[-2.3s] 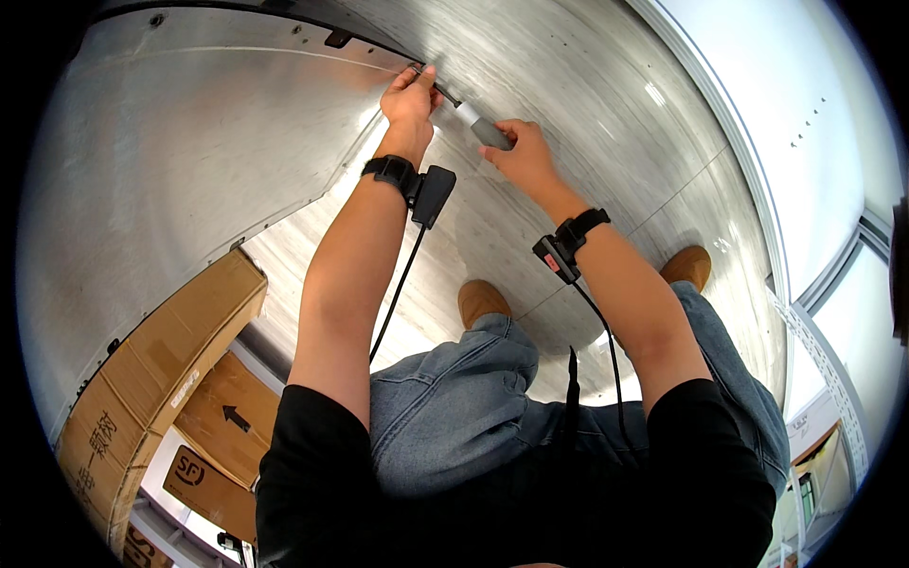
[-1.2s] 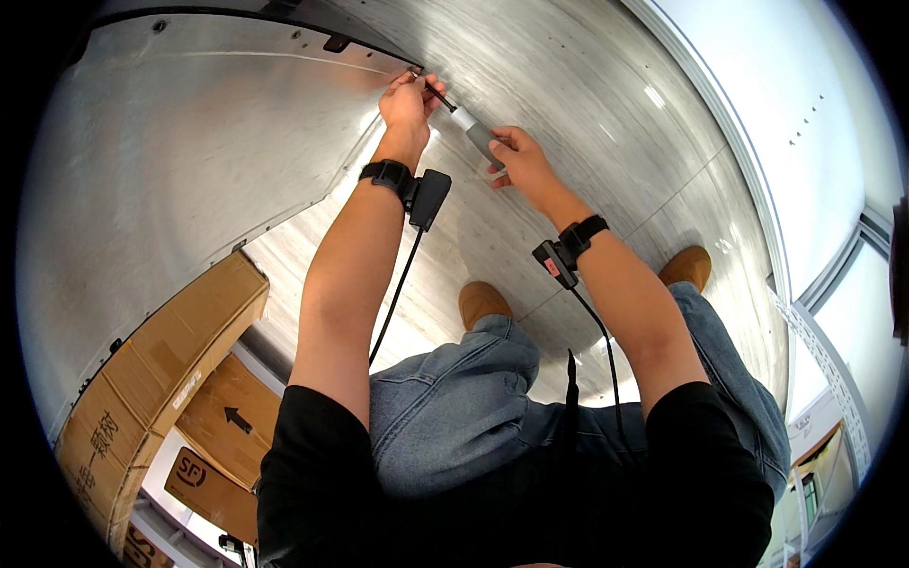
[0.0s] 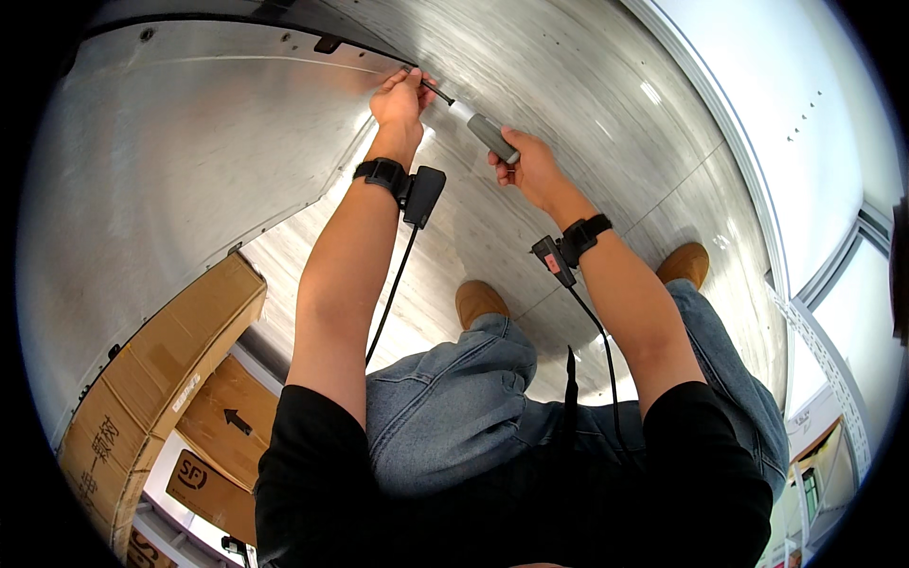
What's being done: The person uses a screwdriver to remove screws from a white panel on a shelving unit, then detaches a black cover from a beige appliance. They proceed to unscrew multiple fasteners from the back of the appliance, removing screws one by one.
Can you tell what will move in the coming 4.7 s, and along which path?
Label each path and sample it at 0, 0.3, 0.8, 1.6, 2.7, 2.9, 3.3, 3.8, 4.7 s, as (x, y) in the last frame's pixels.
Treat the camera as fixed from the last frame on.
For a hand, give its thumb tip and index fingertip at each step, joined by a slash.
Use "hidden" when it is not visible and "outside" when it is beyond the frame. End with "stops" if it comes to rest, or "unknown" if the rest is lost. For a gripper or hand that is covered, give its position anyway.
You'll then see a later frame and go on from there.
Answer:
left hand: (417, 72)/(412, 71) (421, 70)/(412, 74) (416, 71)/(409, 71) (397, 71)/(410, 67) stops
right hand: (506, 127)/(491, 142) (488, 141)/(495, 128) (485, 131)/(483, 130) (475, 144)/(482, 126) (464, 148)/(475, 127) (462, 151)/(476, 128) (464, 155)/(475, 127) (467, 144)/(473, 125) (470, 140)/(484, 121)

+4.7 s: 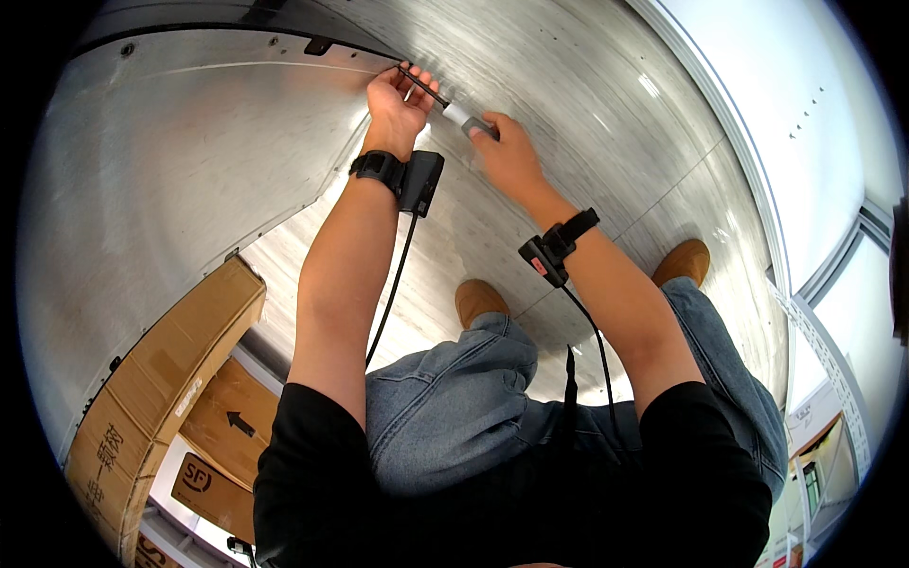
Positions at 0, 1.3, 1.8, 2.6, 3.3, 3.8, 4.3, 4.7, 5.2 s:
gray-handled screwdriver: (462, 119) (458, 123) (457, 123) (458, 122) (459, 119) (459, 134) (558, 128) (745, 173) (777, 176)
small metal screw: hidden hidden hidden (396, 68) (400, 70) (403, 71) (512, 14) (700, 21) (828, 78)
left hand: (394, 73)/(407, 66) (393, 75)/(404, 67) (395, 74)/(405, 67) (393, 72)/(407, 66) (393, 68)/(404, 66) (399, 73)/(411, 69) (495, 16)/(514, 16) (750, 24)/(745, 31) (801, 54)/(794, 45)
right hand: (470, 141)/(484, 121) (464, 149)/(476, 122) (458, 144)/(473, 126) (461, 145)/(469, 130) (464, 146)/(472, 120) (460, 160)/(471, 134) (564, 156)/(562, 132) (740, 200)/(738, 177) (771, 197)/(772, 181)

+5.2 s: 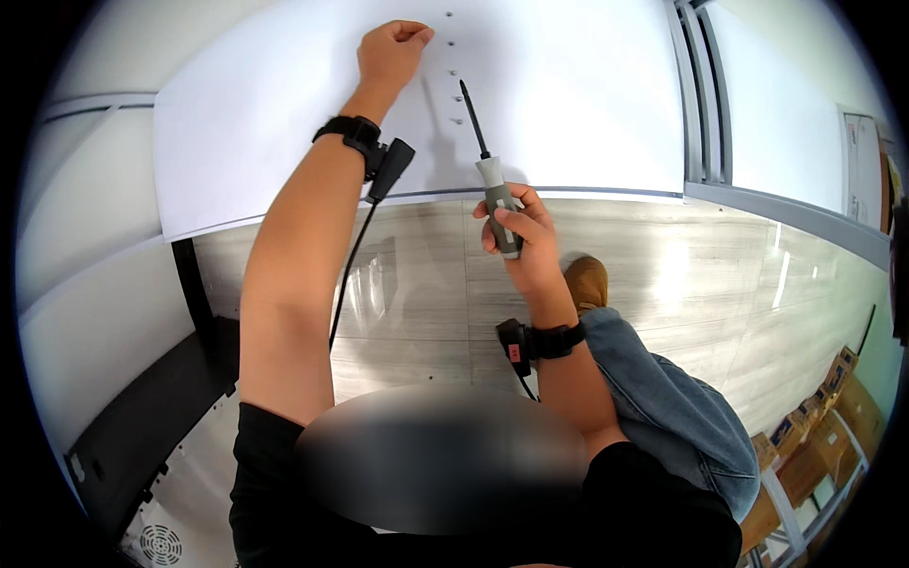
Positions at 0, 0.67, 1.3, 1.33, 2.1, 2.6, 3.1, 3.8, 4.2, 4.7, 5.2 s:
gray-handled screwdriver: (493, 183) (465, 209) (449, 342) (450, 345) (459, 312) (509, 238) (512, 243) (376, 316) (316, 409) (220, 541) (207, 547)
small metal screw: (430, 34) (413, 53) (394, 76) (394, 76) (394, 76) (394, 76) (394, 76) (394, 76) hidden hidden hidden
small metal screw: (430, 378) (430, 378) (430, 378) (430, 378) (376, 325) (423, 161) (447, 147) (591, 177) hidden hidden hidden
left hand: (429, 34)/(424, 33) (398, 65)/(397, 63) (416, 370)/(409, 357) (419, 371)/(411, 358) (387, 312)/(387, 305) (435, 147)/(440, 137) (459, 133)/(459, 123) (309, 293)/(318, 278) (242, 408)/(249, 393) (151, 500)/(142, 477) (138, 485)/(126, 464)
right hand: (500, 210)/(498, 190) (476, 232)/(471, 213) (462, 345)/(453, 335) (462, 346)/(454, 336) (473, 317)/(465, 304) (518, 260)/(515, 237) (520, 264)/(518, 241) (393, 323)/(385, 307) (343, 422)/(314, 396) (259, 562)/(214, 533) outside/(205, 539)

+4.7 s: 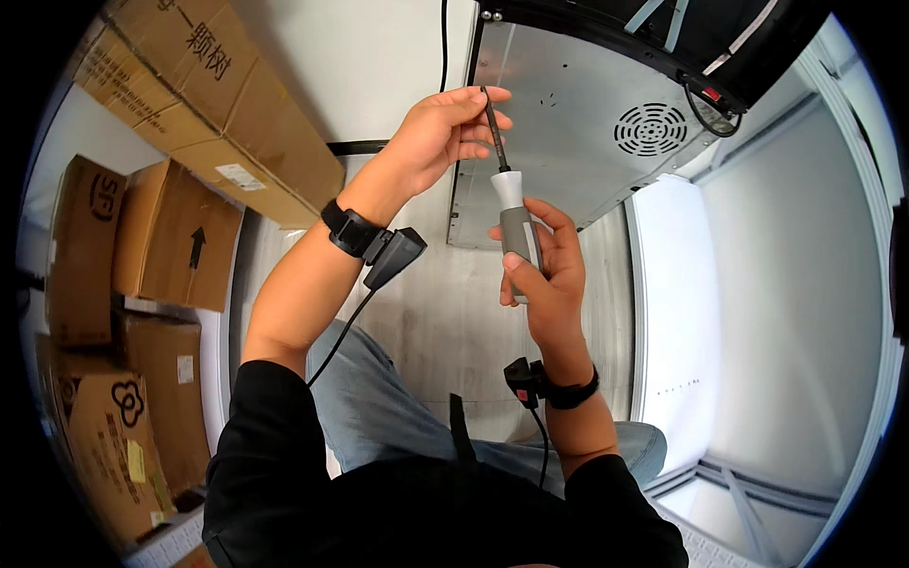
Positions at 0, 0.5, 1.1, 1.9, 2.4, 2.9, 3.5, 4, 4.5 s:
gray-handled screwdriver: (511, 206) (507, 184) (514, 184) (515, 191) (493, 193) (485, 196) (478, 197) (479, 199) (486, 202)
left hand: (483, 92)/(507, 98) (494, 81)/(522, 85) (497, 85)/(522, 92) (508, 88)/(528, 96) (515, 93)/(526, 96) (518, 107)/(519, 106) (510, 109)/(515, 105) stops
right hand: (509, 257)/(527, 204) (499, 231)/(523, 188) (518, 228)/(526, 187) (507, 230)/(531, 191) (491, 227)/(491, 195) (449, 231)/(474, 201) (452, 235)/(457, 212) (468, 243)/(464, 204) (465, 238)/(464, 210)

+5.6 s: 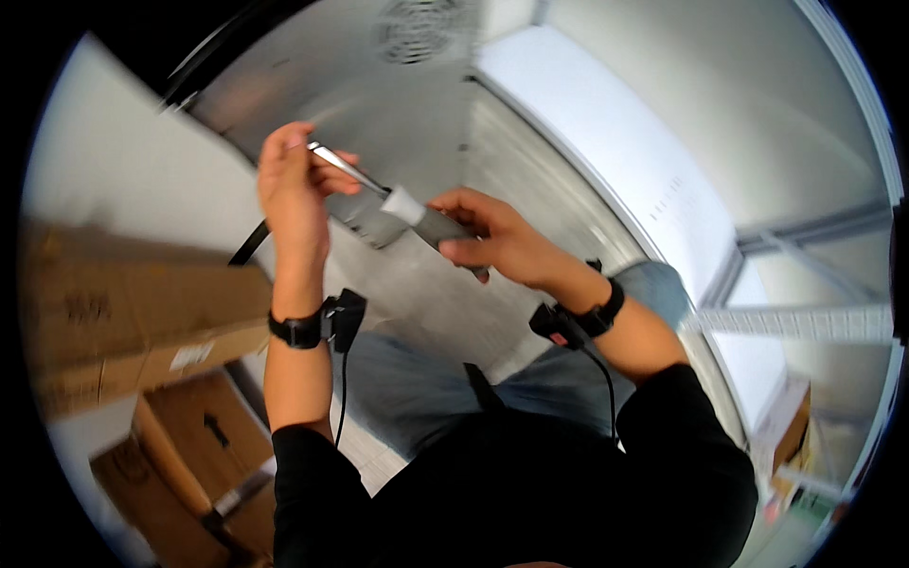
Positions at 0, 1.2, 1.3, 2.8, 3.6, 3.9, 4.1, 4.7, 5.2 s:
gray-handled screwdriver: (419, 216) (670, 207) (671, 208) (423, 244) (385, 256) (387, 258) (392, 255) (376, 253) (395, 256)
small metal screw: (310, 143) (651, 155) (652, 156) hidden hidden hidden hidden hidden hidden
small metal screw: hidden hidden hidden hidden hidden hidden hidden (306, 143) (320, 130)
left hand: (297, 128)/(320, 120) (650, 155)/(648, 153) (650, 156)/(648, 153) (336, 189)/(353, 169) (317, 171)/(333, 133) (318, 171)/(334, 129) (319, 169)/(334, 131) (322, 159)/(334, 135) (348, 152)/(346, 147)
right hand: (448, 242)/(437, 220) (681, 217)/(671, 214) (681, 218)/(671, 215) (456, 260)/(431, 229) (428, 286)/(396, 247) (430, 287)/(397, 247) (436, 284)/(401, 247) (427, 266)/(372, 256) (400, 311)/(382, 279)

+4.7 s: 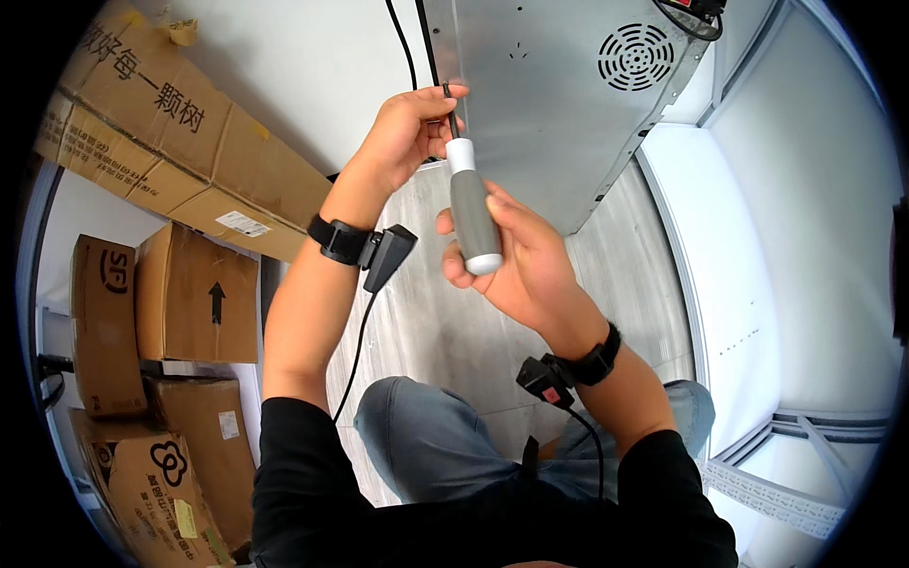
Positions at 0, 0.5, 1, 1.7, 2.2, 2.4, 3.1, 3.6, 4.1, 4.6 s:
gray-handled screwdriver: (463, 172) (473, 194) (473, 198) (472, 200) (472, 200) (472, 200) (489, 226) (684, 252) (715, 313) (728, 344)
small metal screw: (446, 85) (459, 85) (462, 83) (460, 84) (460, 83) (460, 83) (461, 107) (597, 162) (680, 252) (715, 279)
left hand: (452, 100)/(468, 92) (473, 108)/(472, 108) (473, 102)/(475, 105) (471, 99)/(473, 104) (464, 102)/(471, 102) (470, 97)/(474, 102) (467, 108)/(475, 112) (620, 164)/(623, 163) (696, 247)/(693, 249) (720, 276)/(719, 273)
right hand: (497, 194)/(457, 178) (455, 232)/(452, 214) (465, 251)/(463, 213) (468, 252)/(462, 221) (480, 250)/(461, 220) (472, 251)/(462, 223) (490, 281)/(484, 251) (712, 276)/(686, 257) (724, 324)/(714, 320) (732, 354)/(726, 351)

